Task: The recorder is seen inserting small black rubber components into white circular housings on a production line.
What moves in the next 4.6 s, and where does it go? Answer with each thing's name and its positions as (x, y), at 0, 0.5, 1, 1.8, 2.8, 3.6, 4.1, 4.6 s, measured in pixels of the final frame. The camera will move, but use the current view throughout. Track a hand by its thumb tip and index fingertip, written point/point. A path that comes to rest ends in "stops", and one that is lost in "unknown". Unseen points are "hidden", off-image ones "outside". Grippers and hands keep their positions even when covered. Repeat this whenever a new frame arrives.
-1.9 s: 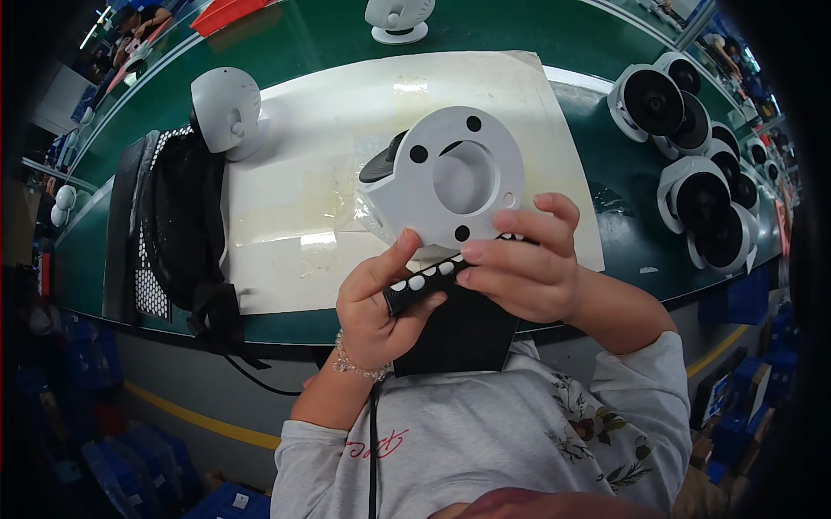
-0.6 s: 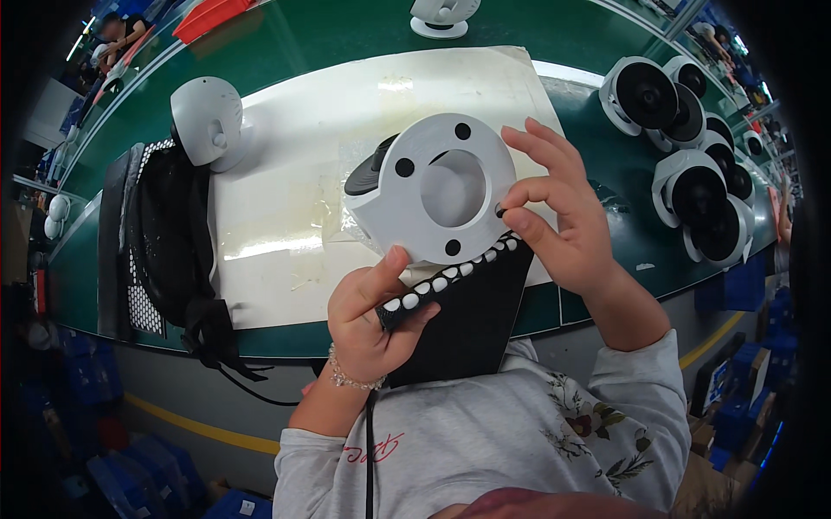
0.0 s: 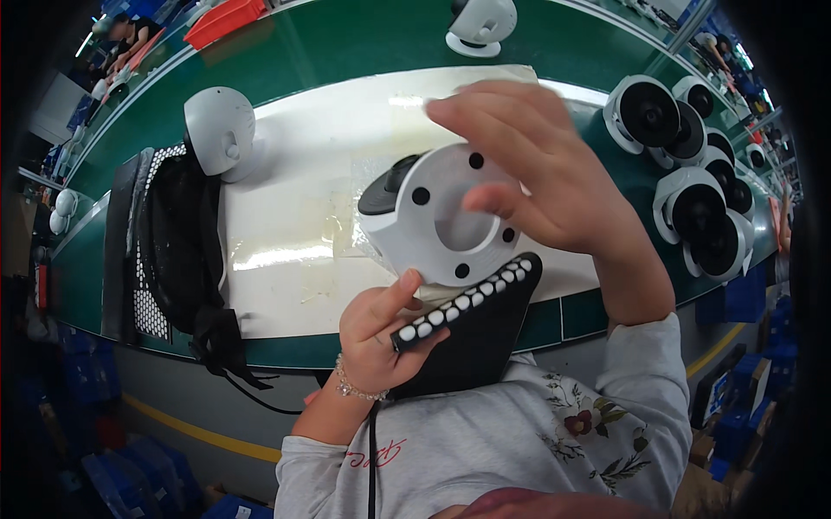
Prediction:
black sheet of adhesive rubber pads: (470, 324) (483, 336) (480, 338) (478, 332) (420, 329) (419, 326) (428, 341) (456, 326)
small white fan with black grille: (439, 214) (393, 52) (437, 20) (610, 47) stops
small white fan with black grille: (480, 26) (480, 26) (480, 26) (460, 188) (432, 211) stops
small black rubber pad: hidden hidden hidden hidden hidden hidden (460, 307) (498, 77)
left hand: (442, 323)/(429, 283) (434, 348)/(432, 338) (433, 361)/(433, 344) (439, 344)/(423, 339) (374, 335)/(347, 314) (376, 330)/(348, 311) (398, 330)/(385, 326) (420, 327)/(407, 314)
right hand: (465, 204)/(449, 125) (414, 48)/(418, 28) (448, 59)/(464, 55) (550, 127)/(527, 95) (499, 299)/(480, 247) (484, 270)/(504, 254) (472, 306)/(483, 317) (494, 156)/(504, 76)

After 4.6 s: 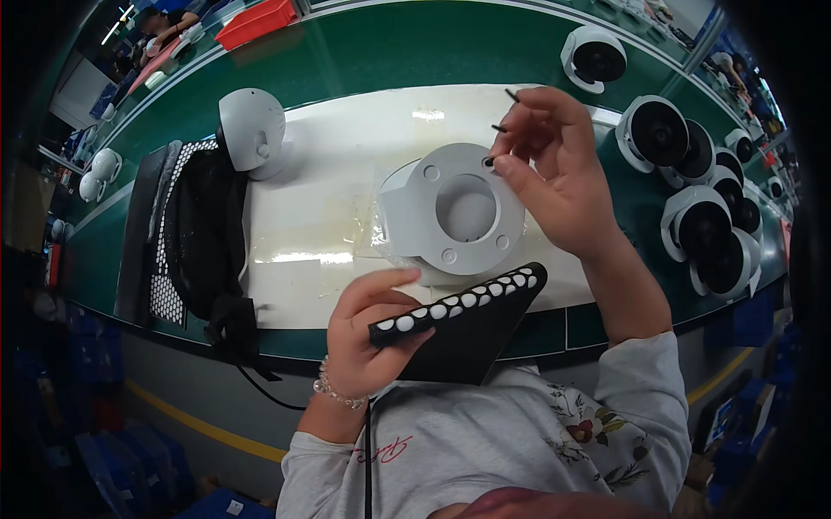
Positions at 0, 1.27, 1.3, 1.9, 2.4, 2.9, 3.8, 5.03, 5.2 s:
black sheet of adhesive rubber pads: (465, 324) (461, 328) (461, 329) (457, 329) (457, 329) (461, 321) (467, 320) (478, 343) (474, 336)
small white fan with black grille: (451, 210) (445, 211) (445, 213) (447, 209) (449, 209) (455, 209) (488, 34) (576, 42) (576, 42)
small white fan with black grille: (652, 132) (652, 132) (652, 132) (652, 132) (652, 132) (652, 132) (652, 132) (500, 194) (450, 219)
small black rubber pad: (499, 127) (436, 173) (436, 173) (436, 173) (436, 173) (436, 173) hidden hidden hidden
small black rubber pad: (512, 95) (468, 207) (469, 229) (454, 255) (454, 255) (454, 255) hidden hidden hidden
left hand: (430, 324)/(420, 310) (436, 309)/(429, 292) (436, 309)/(429, 293) (434, 305)/(427, 296) (434, 301)/(427, 294) (434, 301)/(429, 292) (430, 315)/(414, 302) (438, 344)/(441, 334) (439, 342)/(433, 333)
right hand: (506, 167)/(517, 94) (487, 222)/(469, 199) (487, 226)/(478, 206) (473, 294)/(475, 260) (502, 260)/(505, 252) (525, 275)/(519, 237) (477, 75)/(483, 70) (538, 152)/(517, 116) (441, 193)/(420, 161)

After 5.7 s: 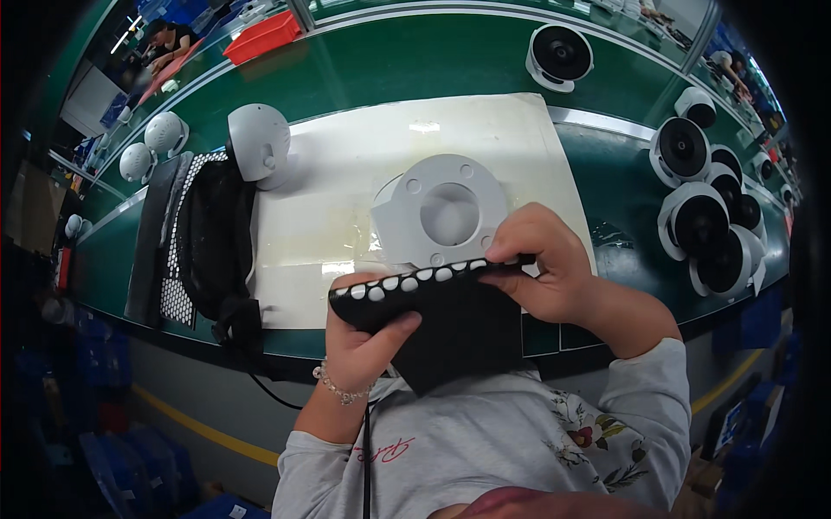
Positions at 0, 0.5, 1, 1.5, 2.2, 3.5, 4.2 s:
black sheet of adhesive rubber pads: (444, 315) (440, 312) (439, 319) (466, 316) (464, 325) (457, 336) (462, 325)
small white fan with black grille: (441, 214) (441, 214) (441, 214) (441, 214) (438, 216) (423, 217) (426, 215)
small black rubber pad: hidden hidden hidden (489, 172) (458, 172) (475, 170) (475, 170)
small black rubber pad: hidden hidden (514, 285) (527, 125) (480, 120) (455, 260) (454, 261)
left hand: (414, 312)/(388, 278) (405, 315)/(387, 307) (416, 317)/(401, 316) (431, 312)/(418, 299) (436, 309)/(434, 294) (425, 305)/(430, 288) (435, 304)/(428, 295)
right hand: (485, 291)/(491, 254) (503, 276)/(503, 261) (477, 298)/(488, 291) (503, 180)/(516, 121) (482, 188)/(464, 124) (467, 298)/(463, 259) (501, 243)/(505, 234)

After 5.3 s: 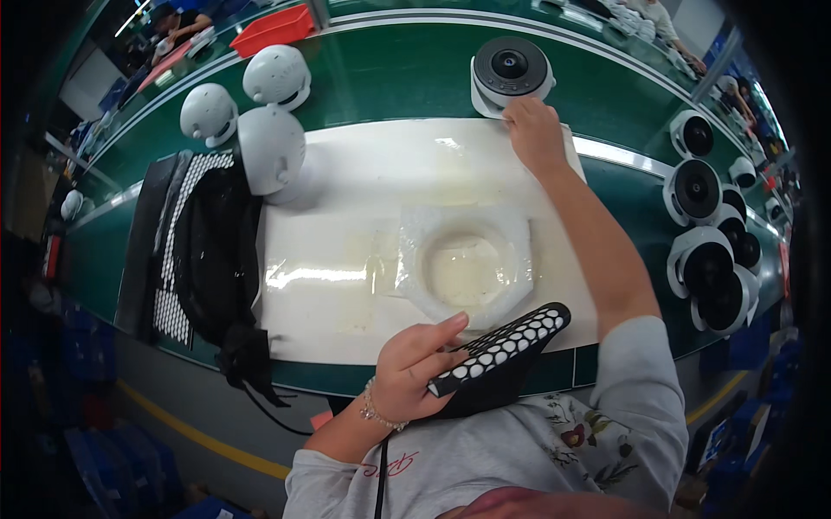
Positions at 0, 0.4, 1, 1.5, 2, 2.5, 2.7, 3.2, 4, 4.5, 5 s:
black sheet of adhesive rubber pads: (500, 359) (479, 360) (486, 365) (504, 374) (465, 379) (473, 392) (477, 399) (473, 389) (468, 384) (503, 359) (494, 355)
small white fan with black grille: (510, 78) (606, 108) stops
small white fan with black grille: (701, 263) (701, 263) (699, 249) (524, 269) (476, 257) (476, 257) (476, 257) (476, 257) (476, 257) (477, 256) (474, 262)
small black rubber pad: hidden hidden hidden hidden hidden hidden hidden hidden hidden (513, 191) (509, 215)
small black rubber pad: hidden hidden hidden hidden hidden hidden hidden (460, 380) (456, 352) (519, 147) (494, 183)
small black rubber pad: hidden hidden hidden hidden hidden hidden hidden (465, 431) (469, 397) (543, 116) (515, 170)
left hand: (457, 366)/(463, 352) (436, 369)/(440, 353) (452, 371)/(438, 365) (454, 381)/(468, 369) (455, 352)/(455, 335) (453, 362)/(451, 351) (459, 363)/(458, 350) (456, 368)/(444, 365) (458, 362)/(452, 354) (471, 354)/(458, 344) (461, 352)/(455, 340)
right hand: (509, 119)/(507, 113) (514, 162)/(526, 140) (663, 281)/(675, 272) (544, 234)/(524, 186) (487, 361)/(478, 338) (469, 375)/(463, 366) (473, 376)/(461, 368) (466, 398)/(466, 428) (470, 393)/(466, 393) (530, 201)/(555, 115) (539, 238)/(528, 164)

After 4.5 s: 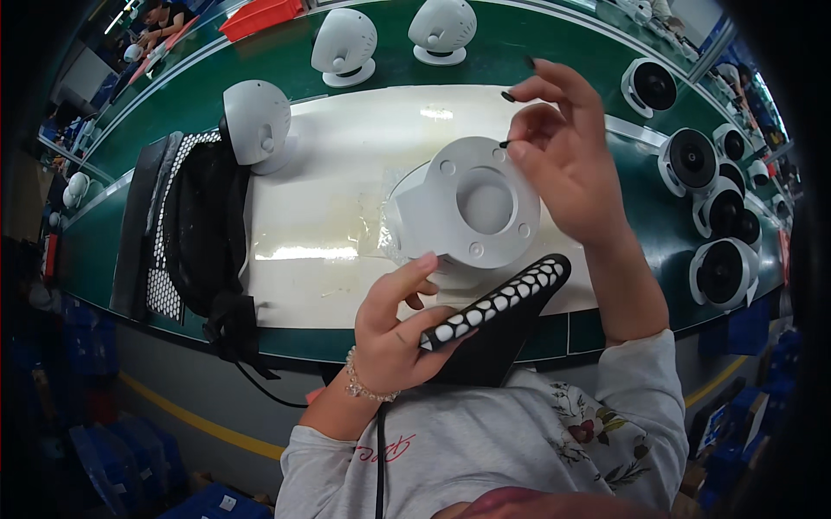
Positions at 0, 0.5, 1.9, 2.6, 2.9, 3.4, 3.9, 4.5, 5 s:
black sheet of adhesive rubber pads: (496, 322) (487, 319) (474, 330) (467, 333) (467, 335) (481, 323) (483, 323) (477, 328) (474, 337)
small white fan with black grille: (465, 205) (463, 213) (465, 215) (473, 214) (474, 213) (480, 213) (471, 213) (437, 14) (560, 40)
small black rubber pad: (504, 144) (499, 166) (502, 163) (502, 163) (502, 163) (502, 163) (502, 163) hidden hidden
small black rubber pad: (508, 96) (481, 130) (450, 179) (450, 179) (450, 179) (450, 179) (450, 179) hidden hidden
small black rubber pad: (530, 62) (501, 113) (476, 260) (476, 260) (476, 260) (476, 260) (476, 260) hidden hidden
left hand: (462, 317)/(448, 304) (453, 316)/(446, 302) (453, 315)/(451, 293) (455, 315)/(449, 280) (453, 317)/(446, 286) (455, 310)/(432, 247) (451, 321)/(438, 281) (440, 347)/(427, 331) (430, 359)/(429, 339)
right hand: (520, 152)/(542, 62) (531, 188)/(513, 104) (499, 295)/(506, 259) (485, 306)/(491, 286) (497, 307)/(499, 301) (530, 248)/(531, 238) (535, 216)/(533, 158) (413, 80)/(423, 72) (568, 105)/(581, 96)

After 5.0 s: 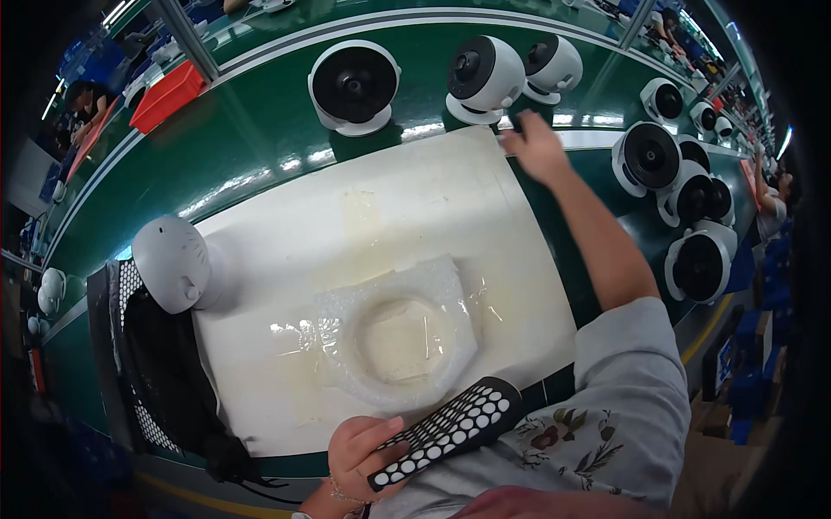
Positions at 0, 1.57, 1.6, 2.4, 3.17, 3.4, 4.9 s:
black sheet of adhesive rubber pads: (448, 432) (457, 427) (458, 428) (419, 450) (416, 461) (413, 459) (449, 420)
small white fan with black grille: (484, 79) (590, 182) (590, 179) (406, 391) (406, 391) (406, 391) (403, 372)
left hand: (412, 459)/(405, 446) (418, 431)/(413, 424) (420, 432)/(415, 424) (382, 476)/(353, 449) (385, 458)/(361, 456) (382, 454)/(357, 448) (418, 423)/(408, 418)
right hand: (504, 131)/(518, 113) (567, 253)/(576, 226) (567, 245)/(578, 223) (492, 431)/(470, 343) (482, 437)/(469, 414) (482, 413)/(479, 413) (454, 298)/(486, 195)

